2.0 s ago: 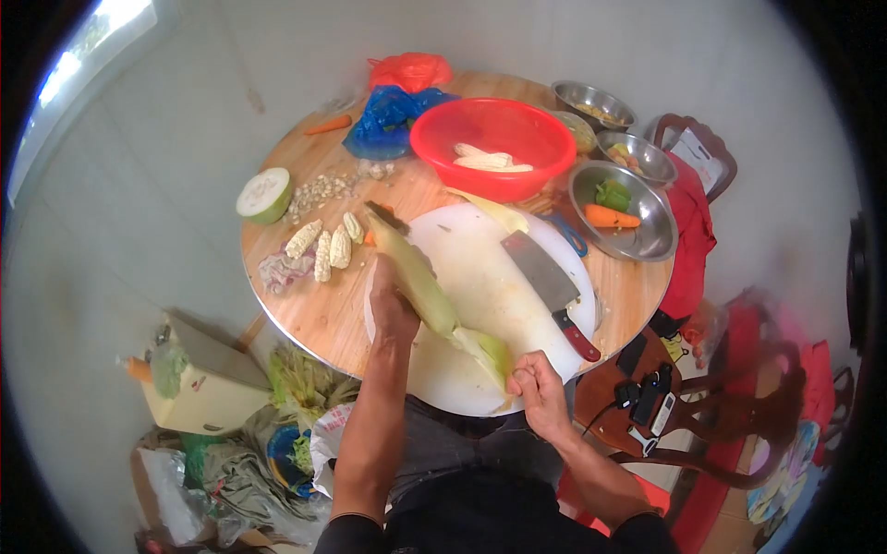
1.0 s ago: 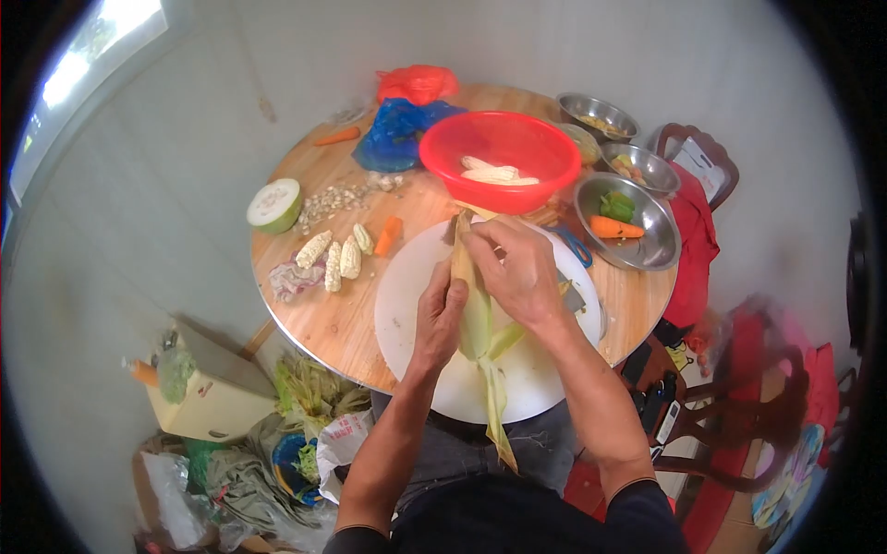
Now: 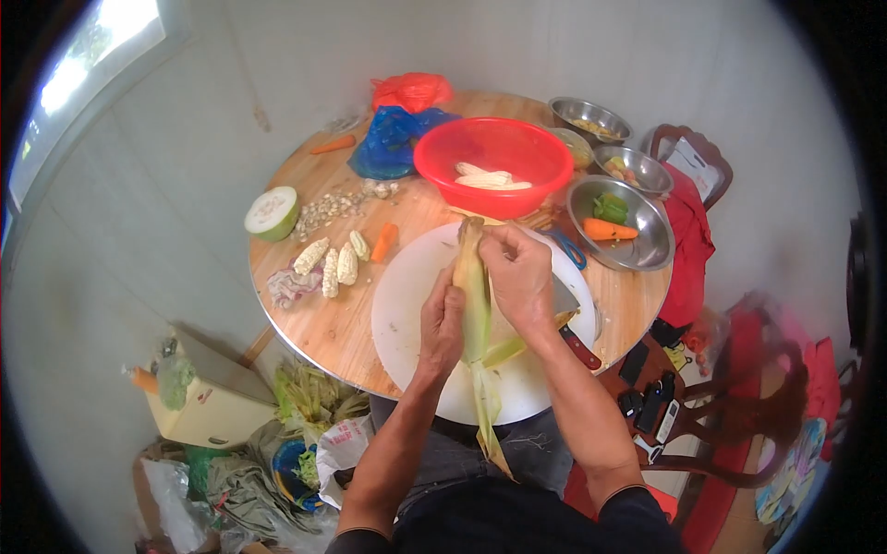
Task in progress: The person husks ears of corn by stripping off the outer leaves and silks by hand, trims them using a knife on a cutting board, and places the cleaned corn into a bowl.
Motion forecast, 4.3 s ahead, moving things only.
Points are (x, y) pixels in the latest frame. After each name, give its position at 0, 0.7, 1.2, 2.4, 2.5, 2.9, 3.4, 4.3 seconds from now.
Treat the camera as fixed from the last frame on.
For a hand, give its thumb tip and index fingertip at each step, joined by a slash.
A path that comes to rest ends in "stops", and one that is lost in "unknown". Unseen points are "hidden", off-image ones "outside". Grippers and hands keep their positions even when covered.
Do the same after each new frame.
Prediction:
ear of corn: (473, 294) (485, 282) (457, 296) (441, 299) (441, 299) (448, 266) (471, 268) (484, 264)
left hand: (457, 284)/(468, 258) (478, 271)/(479, 248) (426, 251)/(445, 256) (415, 235)/(424, 247) (412, 232)/(422, 244) (413, 195)/(435, 207) (452, 215)/(466, 224) (496, 238)/(489, 228)
right hand: (484, 237)/(481, 236) (495, 243)/(486, 246) (529, 295)/(517, 299) (516, 392)/(506, 398) (514, 402)/(504, 407) (503, 339)/(496, 327) (481, 246)/(484, 237) (508, 236)/(496, 239)

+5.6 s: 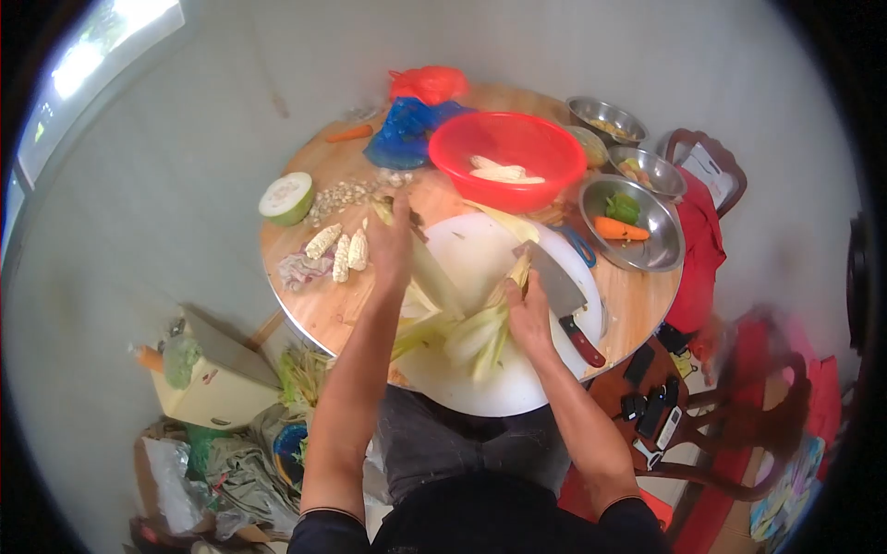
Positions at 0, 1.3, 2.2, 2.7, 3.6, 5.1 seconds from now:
ear of corn: (424, 270) (475, 269) (496, 266) (502, 271) (447, 275) (473, 257)
left hand: (401, 193)/(407, 206) (463, 213)/(489, 222) (488, 223)/(507, 227) (509, 247)/(501, 233) (428, 232)/(428, 222) (492, 286)/(479, 225)
right hand: (512, 275)/(511, 271) (495, 234)/(498, 227) (516, 232)/(517, 226) (536, 237)/(524, 240) (522, 267)/(518, 255) (483, 263)/(496, 243)

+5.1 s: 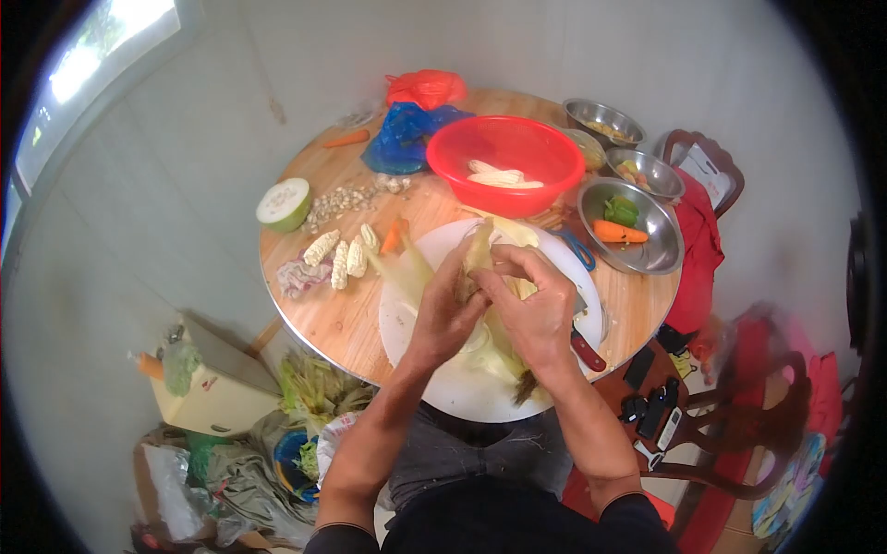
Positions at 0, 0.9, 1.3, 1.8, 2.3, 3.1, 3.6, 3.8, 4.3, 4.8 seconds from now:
ear of corn: (474, 266) (493, 274) (499, 275) (499, 275) (436, 279) (428, 293) (433, 279) (448, 271) (453, 262) (476, 268)
left hand: (493, 294)/(479, 233) (499, 293)/(490, 241) (507, 299)/(498, 244) (502, 299)/(497, 250) (433, 250)/(433, 241) (404, 226)/(409, 239) (402, 223)/(433, 232) (430, 245)/(436, 229) (480, 293)/(444, 224) (492, 304)/(467, 229)
right hand: (484, 272)/(497, 252) (516, 255)/(510, 249) (521, 262)/(522, 255) (538, 264)/(522, 266) (538, 284)/(529, 269) (524, 344)/(515, 355) (467, 340)/(483, 316) (461, 344)/(480, 320) (465, 274)/(495, 247) (493, 256)/(506, 262)

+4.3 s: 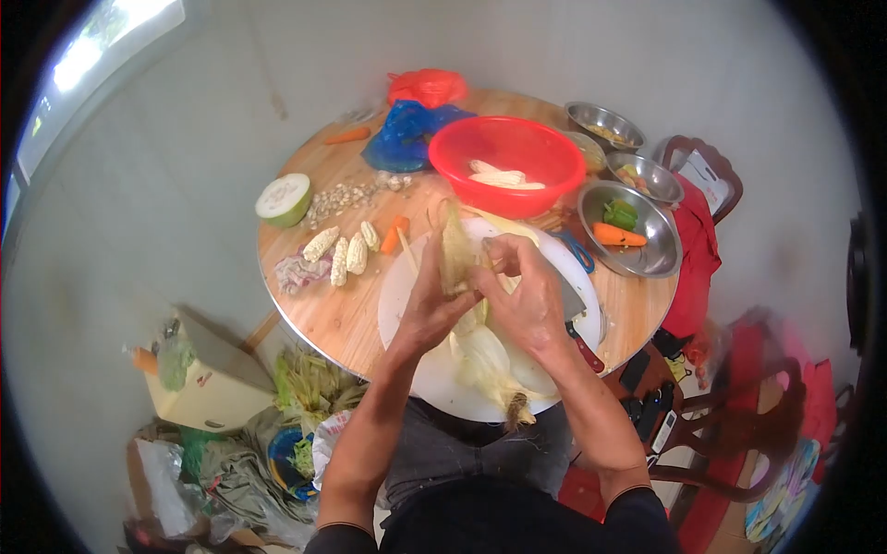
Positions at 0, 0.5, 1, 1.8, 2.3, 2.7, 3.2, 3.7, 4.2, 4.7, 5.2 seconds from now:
ear of corn: (457, 260) (480, 267) (483, 262) (459, 266) (486, 266) (486, 268) (467, 268) (428, 263) (462, 266) (486, 265) (473, 272)
left hand: (483, 292)/(449, 222) (495, 304)/(472, 228) (484, 292)/(476, 232) (460, 255)/(465, 239) (497, 276)/(486, 241) (486, 272)/(475, 238) (469, 263)/(469, 243) (410, 241)/(426, 220) (464, 268)/(458, 232) (494, 280)/(479, 233) (472, 259)/(476, 235)
right hand: (470, 272)/(499, 247) (497, 256)/(510, 261) (505, 308)/(510, 316) (485, 344)/(490, 340) (495, 252)/(500, 241) (501, 237)/(493, 244) (515, 240)/(498, 242) (510, 334)/(503, 348) (506, 282)/(510, 259) (503, 236)/(493, 237) (521, 240)/(505, 247)

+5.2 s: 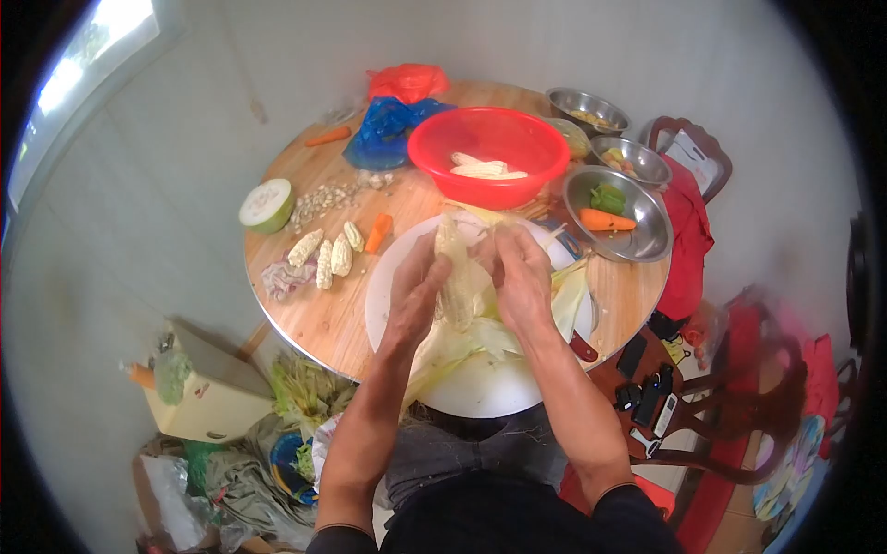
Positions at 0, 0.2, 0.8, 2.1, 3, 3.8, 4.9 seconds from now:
ear of corn: (453, 267) (431, 261) (445, 250) (467, 252) (422, 253) (417, 267) (406, 269)
left hand: (451, 255)/(455, 230) (419, 240)/(425, 221) (440, 239)/(441, 214) (485, 275)/(467, 234) (435, 274)/(425, 235) (410, 271)/(405, 233) (389, 278)/(391, 227)
right hand: (501, 232)/(485, 240) (486, 300)/(481, 309) (478, 307)/(497, 264) (463, 310)/(475, 268) (447, 278)/(461, 239) (511, 316)/(509, 320) (494, 308)/(491, 295)

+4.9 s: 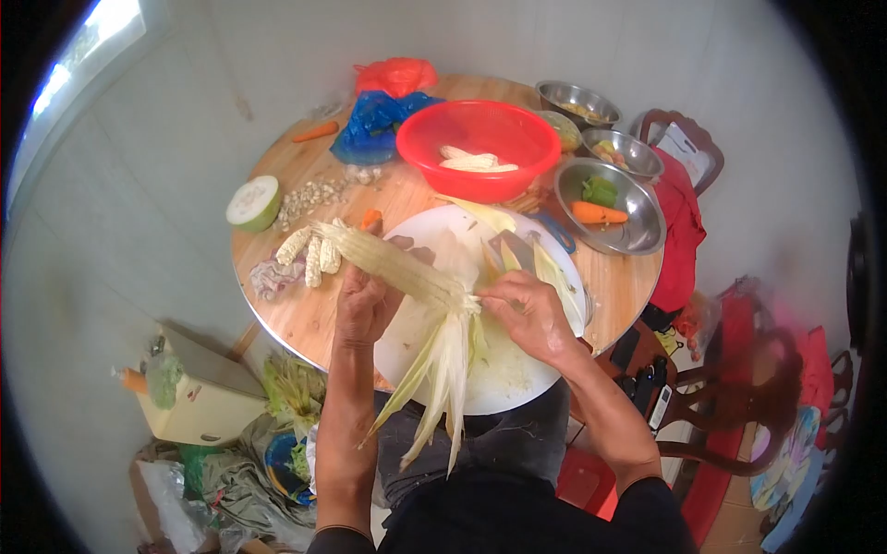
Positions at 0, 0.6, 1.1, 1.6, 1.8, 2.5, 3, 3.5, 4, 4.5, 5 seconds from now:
ear of corn: (395, 266) (412, 262) (447, 255) (439, 255) (442, 255) (399, 255) (386, 251) (366, 269) (365, 298) (365, 319) (368, 320)
bunch of corn husks: hidden hidden hidden hidden hidden hidden hidden (495, 311) (468, 321) (536, 296) (548, 280)
left hand: (378, 277)/(379, 223) (404, 273)/(402, 223) (449, 268)/(440, 218) (415, 241)/(417, 221) (417, 240)/(421, 219) (437, 244)/(428, 242) (419, 240)/(412, 240) (348, 245)/(362, 231) (343, 275)/(361, 279) (352, 301)/(369, 302) (356, 305)/(373, 303)
right hand: (486, 305)/(483, 291) (475, 305)/(480, 295) (459, 312)/(467, 271) (465, 312)/(460, 291) (462, 312)/(456, 288) (436, 303)/(442, 291) (430, 287)/(444, 269) (469, 263)/(499, 244) (460, 310)/(472, 268) (524, 291)/(547, 269) (542, 274)/(562, 256)

